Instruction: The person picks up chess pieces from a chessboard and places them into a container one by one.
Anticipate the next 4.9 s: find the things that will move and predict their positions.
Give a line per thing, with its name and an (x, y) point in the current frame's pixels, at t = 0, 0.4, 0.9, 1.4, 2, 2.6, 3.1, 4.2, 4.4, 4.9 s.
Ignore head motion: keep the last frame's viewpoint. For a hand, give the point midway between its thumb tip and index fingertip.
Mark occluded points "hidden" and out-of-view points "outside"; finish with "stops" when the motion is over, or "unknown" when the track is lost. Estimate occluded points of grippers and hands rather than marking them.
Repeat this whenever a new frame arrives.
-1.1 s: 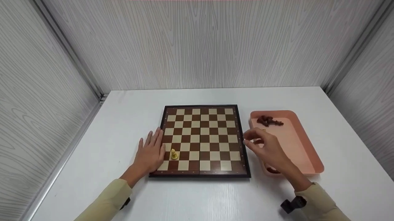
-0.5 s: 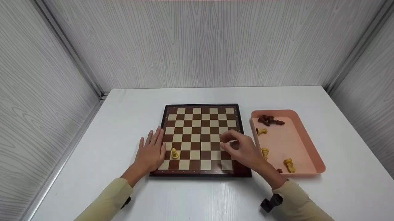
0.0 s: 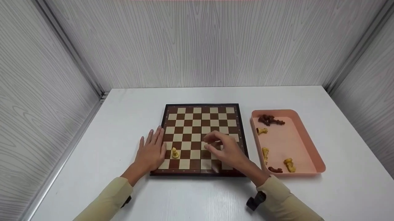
light yellow chess pawn: (175, 153) (175, 153) (175, 153) (175, 153) (175, 152) (178, 147) (196, 146) (234, 142) (242, 141) (262, 138)
right hand: (202, 140) (190, 142) (176, 145) (171, 147) (171, 147) (174, 143) (192, 141) (232, 137) (239, 137) (259, 133)

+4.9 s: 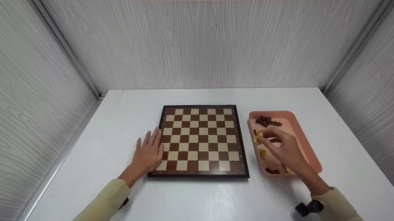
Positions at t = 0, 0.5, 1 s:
light yellow chess pawn: (259, 139) (272, 140) (279, 142)
right hand: (256, 134) (270, 136) (278, 137)

